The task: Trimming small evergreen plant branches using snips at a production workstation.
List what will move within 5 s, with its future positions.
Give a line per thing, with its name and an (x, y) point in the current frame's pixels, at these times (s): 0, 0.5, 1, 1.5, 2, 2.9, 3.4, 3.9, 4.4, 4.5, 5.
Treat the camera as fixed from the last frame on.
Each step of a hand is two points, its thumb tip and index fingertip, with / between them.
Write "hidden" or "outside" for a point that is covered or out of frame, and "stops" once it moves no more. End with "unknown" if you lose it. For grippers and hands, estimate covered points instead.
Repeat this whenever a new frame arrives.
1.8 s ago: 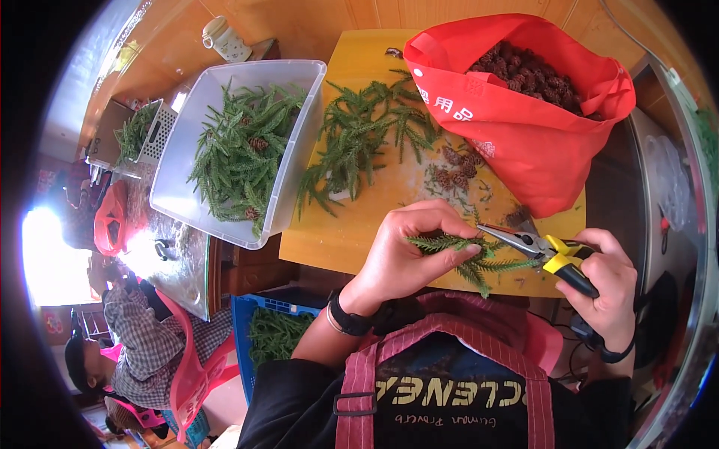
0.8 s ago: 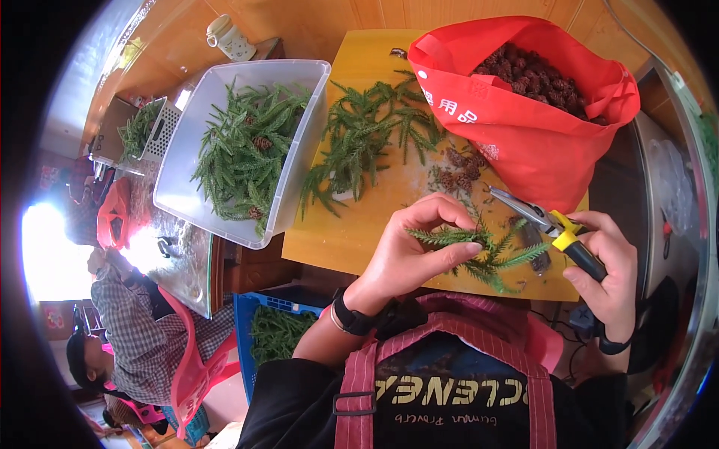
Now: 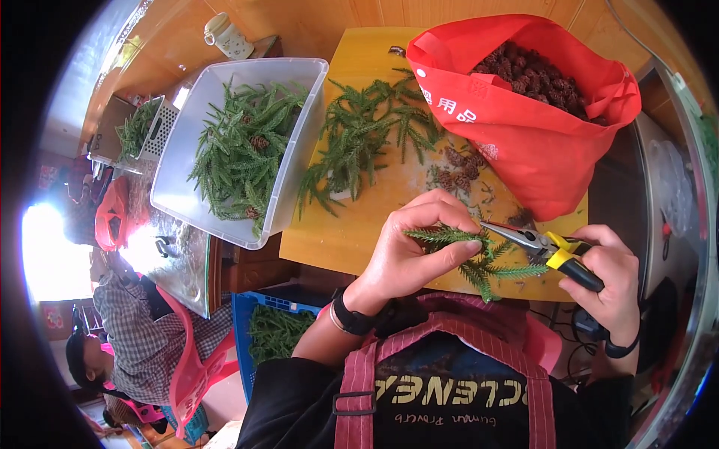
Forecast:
yellow and black needle-nose pliers: (549, 250) (546, 275) (540, 312) (534, 318) (600, 223) (559, 239) (556, 250) (558, 257) (549, 257) (545, 255) (544, 254)
evergreen sprig with pine cone: (476, 251) (468, 262) (464, 297) (461, 294) (463, 277) (468, 263) (466, 267) (471, 266) stops
left hand: (470, 252)/(472, 236) (467, 263)/(468, 248) (463, 303)/(478, 284) (462, 298)/(469, 278) (457, 273)/(458, 253) (465, 261)/(469, 238) (468, 261)/(470, 245) (475, 261)/(474, 251) (473, 255)/(470, 247) (471, 255)/(471, 245) (477, 258)/(476, 246)
right hand: (563, 286)/(586, 273) (562, 312)/(582, 292) (568, 324)/(553, 326) (569, 349)/(560, 356) (609, 277)/(598, 265) (566, 267)/(587, 255) (568, 271)/(589, 263) (568, 283)/(588, 274) (564, 291)/(582, 271) (554, 283)/(575, 271) (553, 284)/(577, 271)

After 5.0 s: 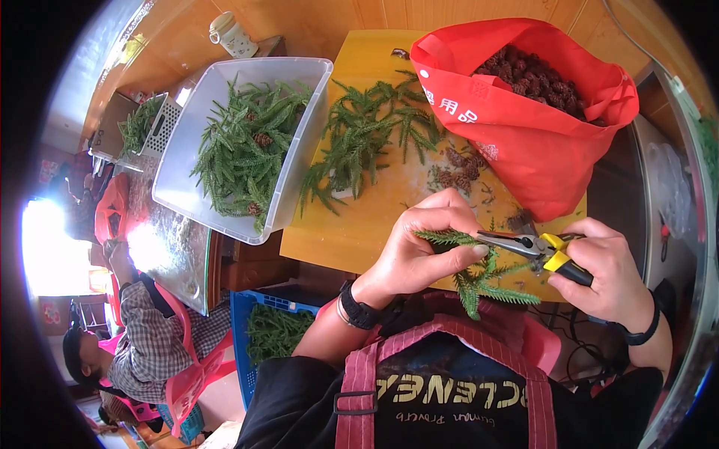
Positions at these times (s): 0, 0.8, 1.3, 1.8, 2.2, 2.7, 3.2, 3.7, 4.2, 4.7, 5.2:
yellow and black needle-nose pliers: (544, 251) (546, 255) (547, 246) (548, 250) (559, 229) (547, 215) (538, 238) (530, 240) (530, 238) (533, 236) (525, 257)
evergreen sprig with pine cone: (475, 260) (477, 256) (476, 255) (479, 251) (482, 249) (488, 243) (480, 225) (475, 221) (475, 225) (476, 239) (471, 243)
left hand: (478, 254)/(477, 242) (482, 255)/(480, 237) (482, 262)/(481, 234) (475, 258)/(477, 231) (478, 247)/(477, 222) (484, 242)/(476, 220) (467, 234)/(463, 211) (462, 224)/(459, 207) (462, 216)/(461, 207) (464, 223)/(468, 216) (466, 225)/(468, 220)
right hand: (553, 280)/(576, 268) (557, 288)/(570, 270) (555, 273)/(574, 262) (555, 279)/(573, 266) (550, 277)/(556, 250) (518, 273)/(532, 224) (536, 266)/(549, 254) (527, 268)/(547, 262) (529, 262)/(545, 253) (535, 256)/(551, 249) (523, 291)/(535, 279)

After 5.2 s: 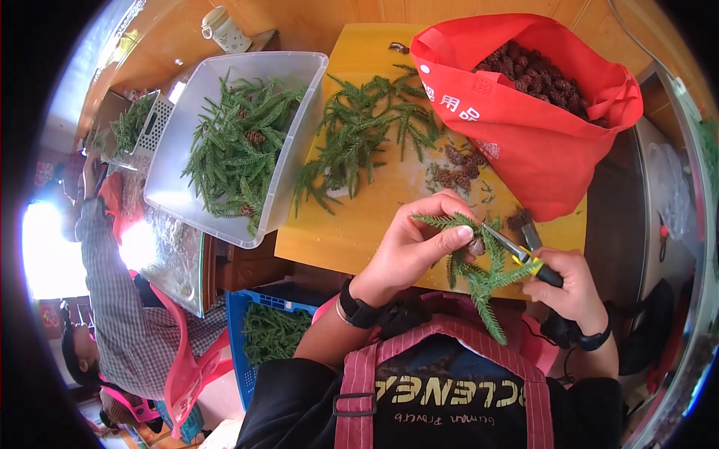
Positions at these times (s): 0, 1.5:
yellow and black needle-nose pliers: (527, 260) (561, 240)
left hand: (469, 230)/(471, 225) (304, 151)/(290, 118)
right hand: (524, 295)/(536, 283) (564, 263)/(574, 257)

